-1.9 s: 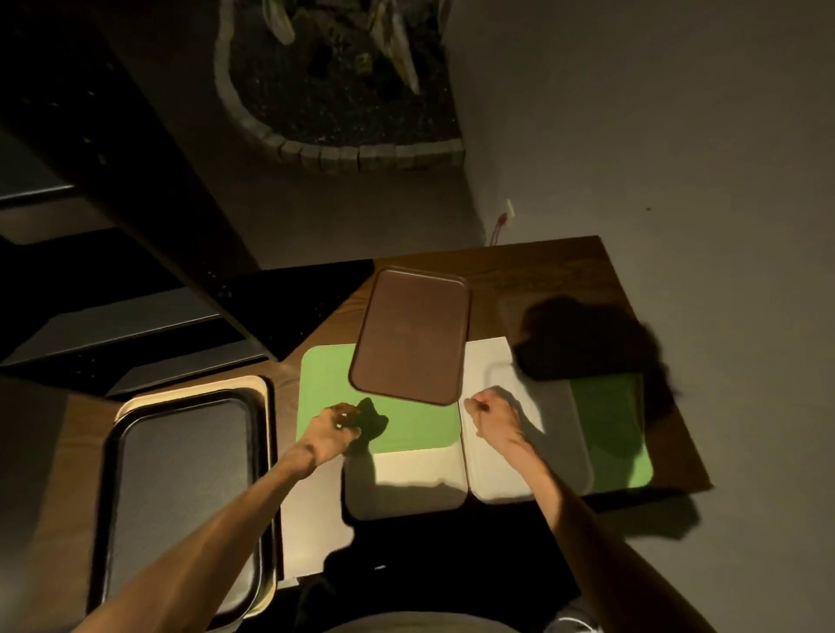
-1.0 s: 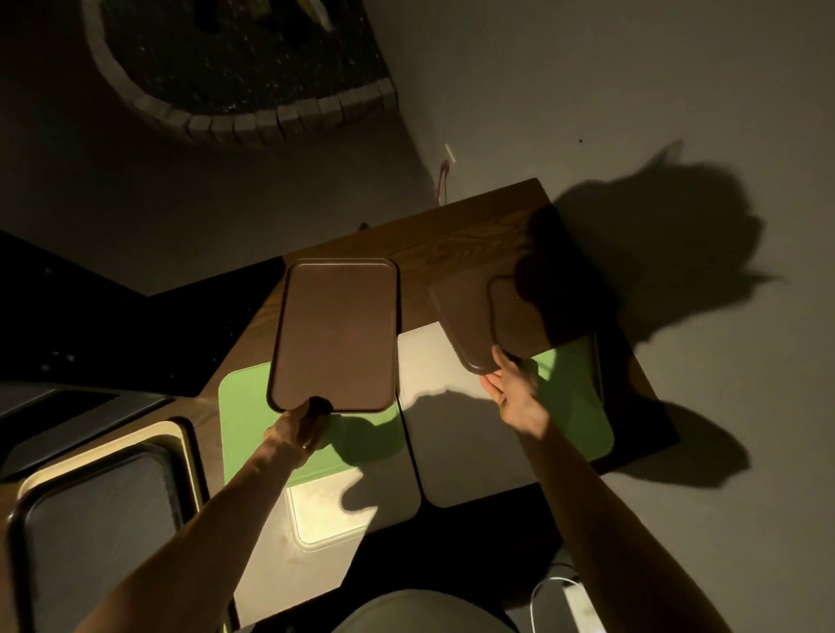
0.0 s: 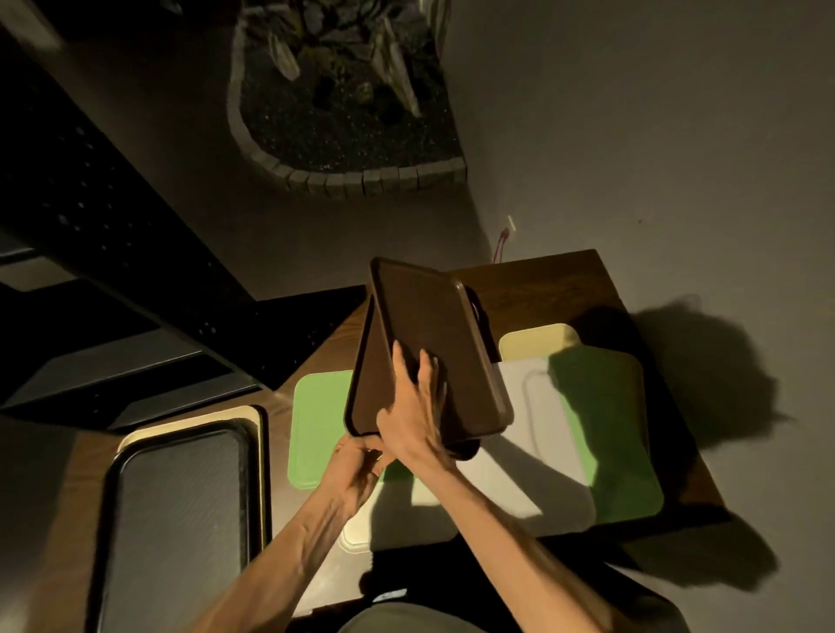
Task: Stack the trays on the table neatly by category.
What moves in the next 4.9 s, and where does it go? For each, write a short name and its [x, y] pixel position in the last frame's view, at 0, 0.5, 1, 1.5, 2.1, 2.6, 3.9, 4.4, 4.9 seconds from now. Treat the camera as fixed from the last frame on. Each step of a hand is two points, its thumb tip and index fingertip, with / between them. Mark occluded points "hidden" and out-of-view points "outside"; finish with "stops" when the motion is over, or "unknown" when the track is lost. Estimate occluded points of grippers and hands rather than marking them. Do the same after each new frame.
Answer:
brown tray: [370, 378] [311, 402] [378, 450] hidden hidden hidden hidden hidden hidden
brown tray: [437, 346] [393, 335] [391, 335] [333, 399] [224, 511] [179, 548] [167, 544] stops
left hand: [387, 454]/[391, 426] [360, 458]/[344, 461] [308, 433]/[334, 390] [256, 448]/[265, 415] [157, 533]/[151, 536] [108, 570]/[109, 571] [172, 507]/[182, 473] [317, 485]/[326, 448] [379, 494]/[386, 425]
right hand: [386, 414]/[399, 343] [430, 315]/[496, 278] [434, 333]/[449, 327] [392, 369]/[407, 363] [273, 474]/[271, 457] [236, 506]/[232, 502] [271, 474]/[281, 458] [425, 454]/[432, 444] [540, 445]/[558, 434]

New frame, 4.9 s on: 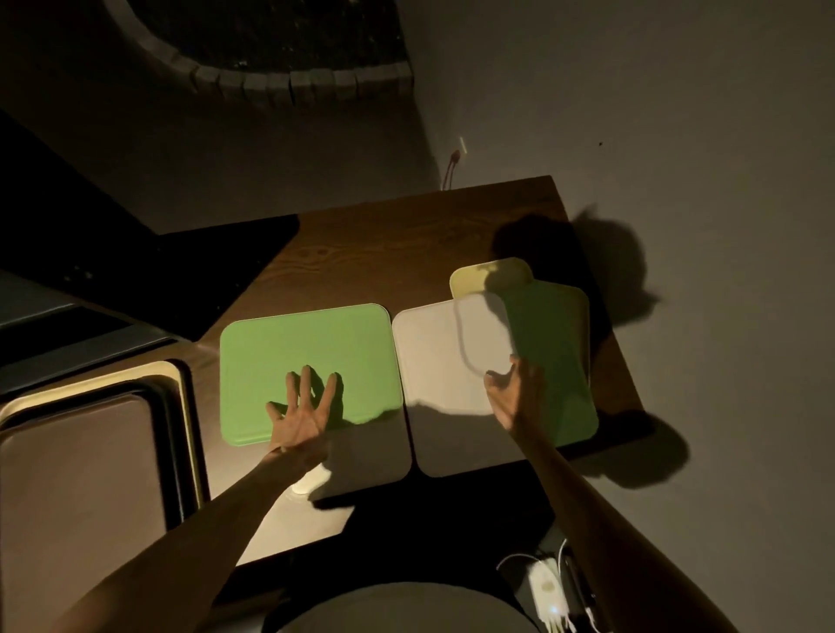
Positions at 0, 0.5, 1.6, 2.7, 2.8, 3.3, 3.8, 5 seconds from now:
green tray: [311, 372] [311, 372] [300, 300] [251, 387] [246, 388] hidden hidden [196, 366]
white tray: [459, 384] [464, 383] [427, 329] [340, 327] [339, 327] [324, 364] [307, 380] [236, 418]
white tray: [359, 457] [359, 457] [359, 457] [359, 457] [359, 457] [359, 457] [359, 457] [343, 418]
left hand: [326, 442]/[330, 372] [354, 418]/[337, 366] [289, 326]/[284, 296] [217, 335]/[275, 337] [206, 336]/[270, 336] [260, 352]/[267, 339] [244, 366]/[250, 368] [204, 412]/[186, 407]
right hand: [491, 383]/[508, 371] [489, 373]/[514, 372] [429, 310]/[431, 283] [358, 278]/[377, 229] [371, 271]/[417, 220] [360, 323]/[381, 329] [376, 339]/[376, 357] [375, 384]/[388, 393]

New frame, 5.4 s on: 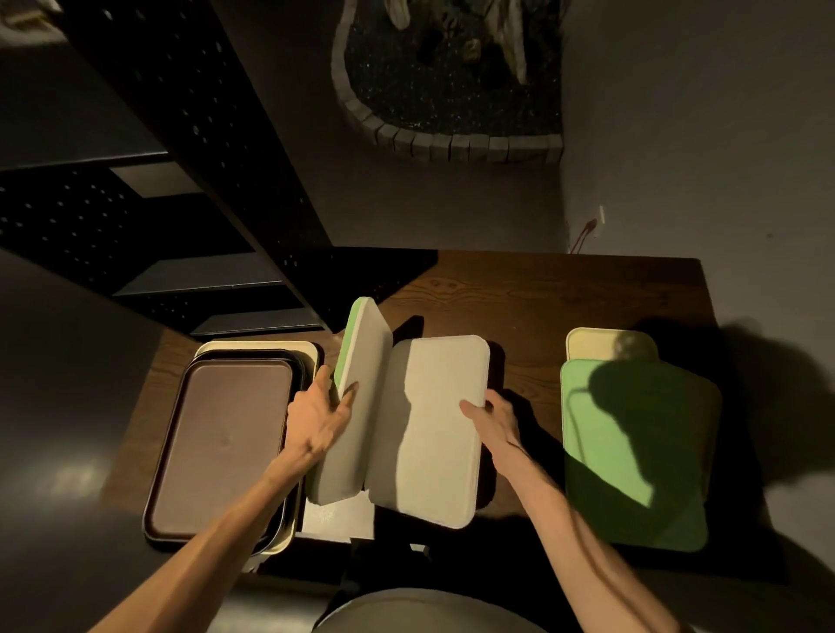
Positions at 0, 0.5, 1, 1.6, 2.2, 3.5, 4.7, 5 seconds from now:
green tray: [347, 352] [341, 377] [303, 381] hidden hidden hidden hidden hidden
white tray: [360, 402] [351, 382] hidden hidden hidden hidden hidden hidden
white tray: [431, 428] [364, 402] [357, 425] [280, 453] [202, 454] [213, 444] [232, 410] [232, 410]
left hand: [357, 383]/[336, 374] [379, 397]/[366, 378] [328, 418]/[321, 414] [226, 445]/[231, 449] [140, 455]/[148, 457] [141, 447]/[152, 444] [349, 384]/[362, 371] [422, 400]/[449, 388]
right hand: [463, 404]/[467, 398] [367, 397]/[367, 381] [419, 395]/[451, 384] [323, 404]/[343, 401] [261, 449]/[279, 436] [267, 429]/[282, 425] [421, 390]/[428, 388] [516, 403]/[519, 397]

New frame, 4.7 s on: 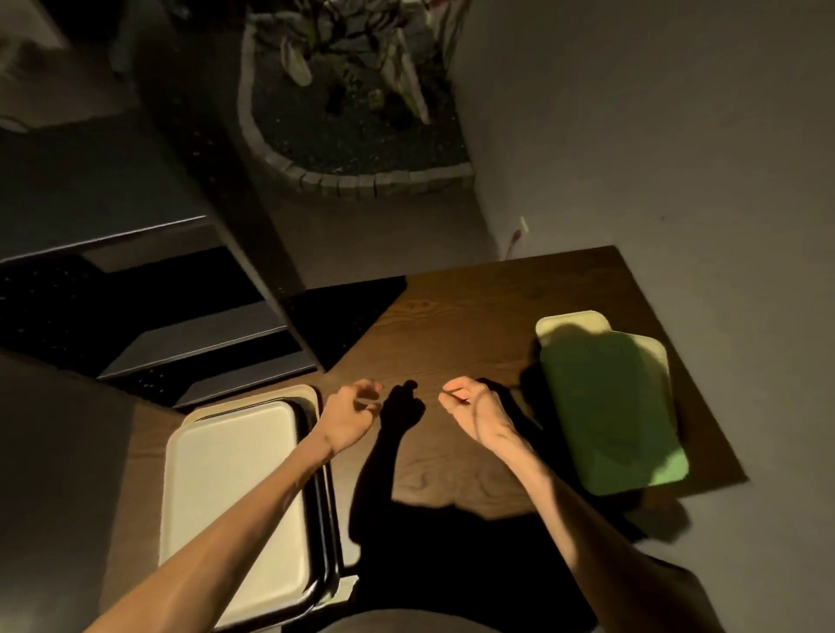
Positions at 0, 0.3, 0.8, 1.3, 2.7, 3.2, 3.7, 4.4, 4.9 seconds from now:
green tray: [611, 411] [611, 411] [611, 411] [597, 409] [523, 379] [546, 373] [544, 373] [486, 378] [380, 406]
small yellow tray: [571, 325] [571, 325] [571, 325] [571, 325] [573, 367] [593, 370] [614, 373] [538, 366] [428, 380]
small yellow tray: [656, 365] [656, 365] [656, 365] [656, 365] [656, 365] [636, 391] [614, 419] [551, 413] [464, 443]
left hand: [373, 408]/[381, 394] [444, 405]/[463, 389] [559, 435]/[560, 425] [567, 448]/[567, 441] [530, 385]/[529, 363] [556, 380]/[550, 352] [552, 380]/[547, 352] [475, 376]/[481, 354] [392, 379]/[388, 378]
right hand: [440, 397]/[444, 394] [523, 387]/[522, 382] [631, 423]/[653, 417] [643, 439]/[686, 439] [626, 401]/[628, 398] unknown

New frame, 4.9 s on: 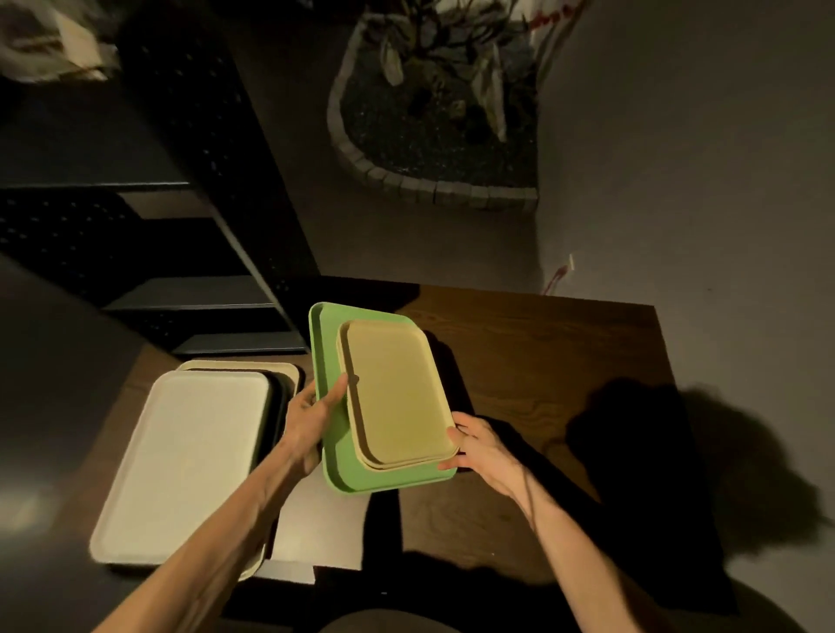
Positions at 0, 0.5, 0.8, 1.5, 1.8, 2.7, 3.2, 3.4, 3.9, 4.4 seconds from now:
green tray: [337, 405] [250, 451] [193, 473] [151, 469] [159, 472] [172, 469] [172, 469] [172, 469] [177, 465] [168, 464]
small yellow tray: [398, 393] [329, 422] [275, 446] [209, 458] [211, 451] [173, 468] [175, 468] [175, 468] [178, 469] [168, 472]
left hand: [349, 382]/[349, 380] [261, 425]/[272, 415] [194, 436]/[216, 447] [116, 449]/[111, 448] [132, 459]/[131, 442] [140, 451]/[146, 456] [123, 464]/[128, 469] [134, 456]/[141, 452] [135, 459]/[134, 455] [133, 459]/[130, 460]
right hand: [449, 434]/[440, 422] [365, 429]/[362, 448] [316, 447]/[332, 483] [246, 464]/[237, 489] [250, 467]/[233, 481] [208, 472]/[217, 480] [205, 522]/[233, 507] [241, 498]/[254, 488] [230, 480]/[249, 472] [216, 465]/[229, 486]

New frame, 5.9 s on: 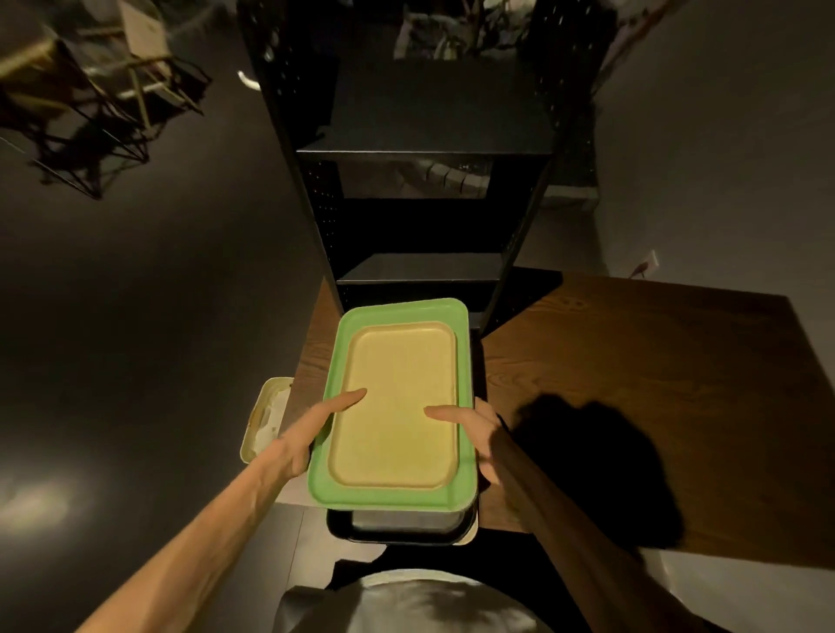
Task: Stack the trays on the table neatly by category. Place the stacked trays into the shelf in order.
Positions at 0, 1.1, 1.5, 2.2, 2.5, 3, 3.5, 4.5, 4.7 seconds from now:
green tray: [395, 405] [448, 220] [440, 191] [445, 133] [441, 106] [433, 67] [431, 69] [429, 112] [429, 112]
small yellow tray: [397, 405] [451, 205] [443, 182] [452, 124] [445, 100] [436, 67] [435, 69] [438, 84] [438, 84]
black tray: [398, 525] [398, 525] [398, 525] [398, 525] [398, 525] [398, 525] [398, 525] [404, 437] [404, 436]
left hand: [366, 395]/[367, 407] [388, 201]/[389, 209] [368, 186]/[385, 203] [383, 140]/[381, 162] [388, 185]/[393, 191] [373, 120]/[378, 155] [371, 132]/[381, 158] [344, 455]/[345, 443] [348, 473]/[336, 460]
right hand: [420, 409]/[444, 391] [523, 220]/[502, 199] [500, 183]/[485, 175] [539, 198]/[498, 195] [517, 163]/[490, 165] [503, 111]/[484, 120] [502, 116]/[484, 133] [460, 444]/[470, 432] [454, 462]/[466, 454]

